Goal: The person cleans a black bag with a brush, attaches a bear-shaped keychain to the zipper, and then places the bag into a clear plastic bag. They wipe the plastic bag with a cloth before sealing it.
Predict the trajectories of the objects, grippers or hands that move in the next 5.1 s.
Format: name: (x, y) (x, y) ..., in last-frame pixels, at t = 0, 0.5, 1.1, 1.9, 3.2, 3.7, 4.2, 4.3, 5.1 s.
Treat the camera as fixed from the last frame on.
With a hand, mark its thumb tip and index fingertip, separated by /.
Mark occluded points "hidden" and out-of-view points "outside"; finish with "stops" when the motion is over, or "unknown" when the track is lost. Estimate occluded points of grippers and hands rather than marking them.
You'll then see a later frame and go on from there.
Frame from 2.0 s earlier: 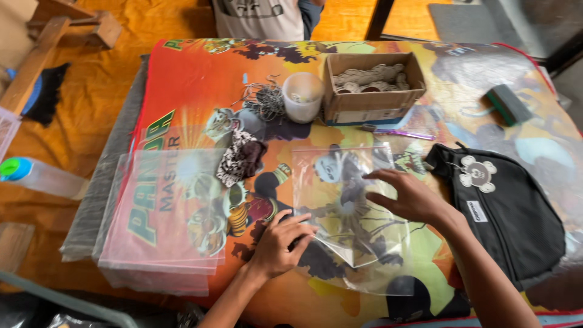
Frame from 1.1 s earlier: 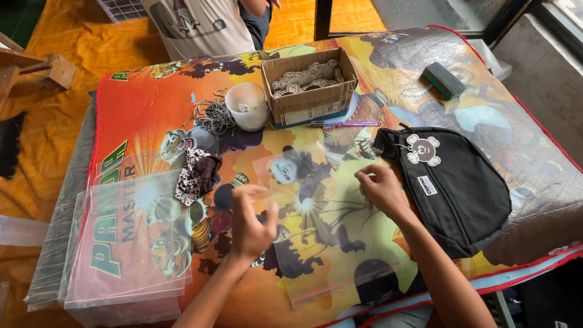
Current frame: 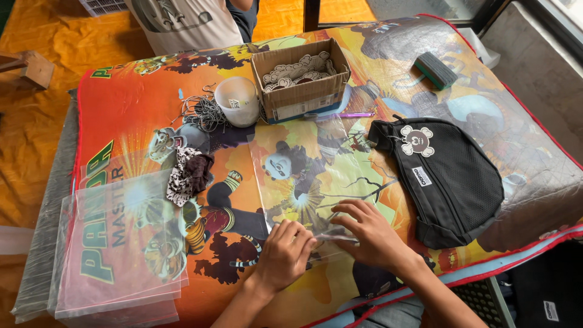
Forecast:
clear plastic zip bag: (310, 190) (314, 192) (311, 191) (311, 191) (311, 191) (309, 189) (317, 181) (318, 178) (314, 172)
black bag with bear tag: (445, 179) (445, 179) (441, 191) (422, 252) (315, 224) (377, 235) (368, 287) (367, 283) (357, 241)
left hand: (314, 239)/(308, 241) (279, 257)/(296, 243) (410, 227)/(402, 215) (395, 200)/(389, 186) (309, 205)/(314, 207) (318, 259)/(313, 248) (314, 232)/(311, 238) (316, 228)/(312, 233) (356, 232)/(350, 235)
right hand: (329, 241)/(331, 223) (366, 221)/(363, 211) (471, 196)/(500, 195) (473, 264)/(467, 242) (319, 245)/(329, 220) (393, 245)/(394, 225) (398, 295)/(385, 269) (392, 290)/(384, 269) (361, 243)/(370, 230)

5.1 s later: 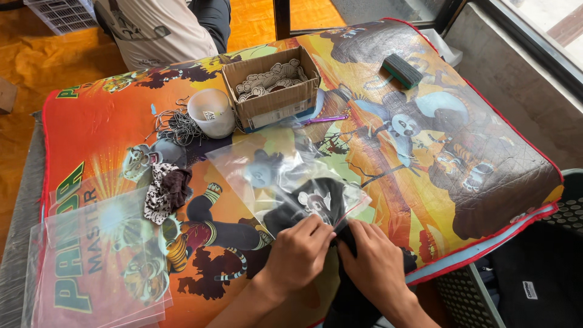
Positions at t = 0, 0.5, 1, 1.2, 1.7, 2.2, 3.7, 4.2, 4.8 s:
clear plastic zip bag: (287, 178) (281, 177) (271, 186) (272, 185) (291, 184) (290, 186) (294, 189) (298, 189) (299, 193)
black bag with bear tag: (337, 241) (326, 231) (323, 236) (321, 237) (321, 229) (317, 227) (302, 196) (302, 193) (302, 191)
left hand: (333, 233)/(327, 236) (317, 232)/(318, 230) (320, 261)/(295, 234) (314, 261)/(292, 235) (298, 248)/(293, 236) (322, 315)/(297, 242) (291, 258)/(275, 261) (298, 271)/(279, 257) (292, 258)/(278, 265)
right hand: (341, 243)/(349, 229) (327, 234)/(342, 218) (355, 200)/(354, 168) (354, 204)/(345, 182) (355, 226)/(359, 191) (366, 279)/(349, 213) (345, 239)/(353, 236) (339, 245)/(347, 237) (356, 241)/(359, 226)

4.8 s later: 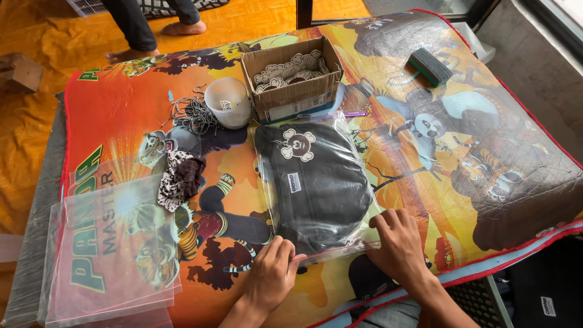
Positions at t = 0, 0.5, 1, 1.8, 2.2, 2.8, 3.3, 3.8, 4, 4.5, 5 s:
black bag with bear tag: (317, 187) (314, 182) (310, 186) (310, 180) (306, 178) (303, 181) (310, 184) (316, 180) (319, 178) (317, 181) (317, 184)
white NAWRI label: hidden hidden hidden hidden hidden hidden (257, 113) (378, 253) (364, 266) (314, 188) (321, 182)
left hand: (303, 254)/(289, 261) (293, 254)/(290, 256) (310, 212)/(306, 176) (285, 206)/(282, 176) (280, 204)/(279, 176) (278, 206)/(276, 179) (282, 208)/(279, 182) (319, 259)/(326, 244) (318, 236)/(317, 238) (325, 246)/(324, 248) (322, 265)/(315, 240)
right hand: (369, 242)/(374, 226) (366, 231)/(367, 230) (320, 215)/(326, 173) (312, 187)/(331, 181) (229, 97)/(233, 102) (232, 101)/(225, 91) (261, 102)/(241, 108) (390, 256)/(387, 254) (378, 270)/(375, 268) (315, 234)/(324, 197) (350, 272)/(371, 239)

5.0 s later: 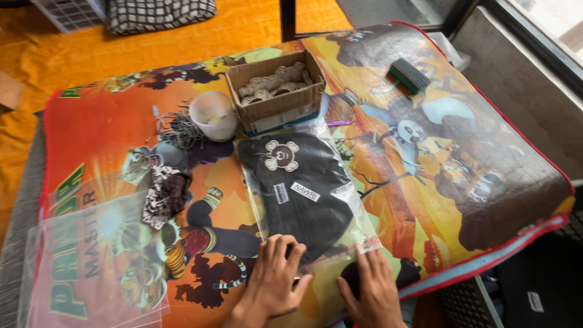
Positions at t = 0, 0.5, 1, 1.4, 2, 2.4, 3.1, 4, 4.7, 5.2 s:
left hand: (310, 275)/(302, 250) (300, 267)/(299, 247) (297, 265)/(299, 248) (300, 266)/(301, 247) (300, 266)/(301, 248) (305, 270)/(304, 246) stops
right hand: (339, 280)/(357, 246) (379, 244)/(379, 240) (385, 242)/(384, 242) (380, 240)/(380, 242) (376, 238)/(378, 240) (379, 238)/(379, 240) (367, 241)/(371, 243) (368, 245)/(371, 245) (373, 242)/(373, 243) (363, 244)/(366, 243)

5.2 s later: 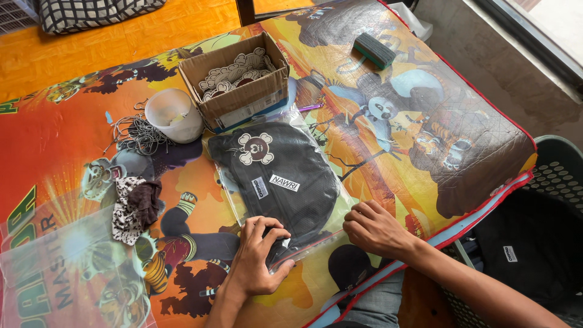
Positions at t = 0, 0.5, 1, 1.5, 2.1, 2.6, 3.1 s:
left hand: (291, 263)/(287, 239) (289, 260)/(288, 238) (287, 258)/(286, 238) (287, 259)/(285, 237) (286, 258)/(283, 237) (286, 259)/(285, 235) (282, 257)/(274, 232)
right hand: (344, 227)/(347, 226) (340, 233)/(342, 229) (333, 234)/(336, 234) (329, 238)/(333, 237) (321, 241)/(324, 238) (319, 240)/(320, 241) (315, 241)/(314, 244)

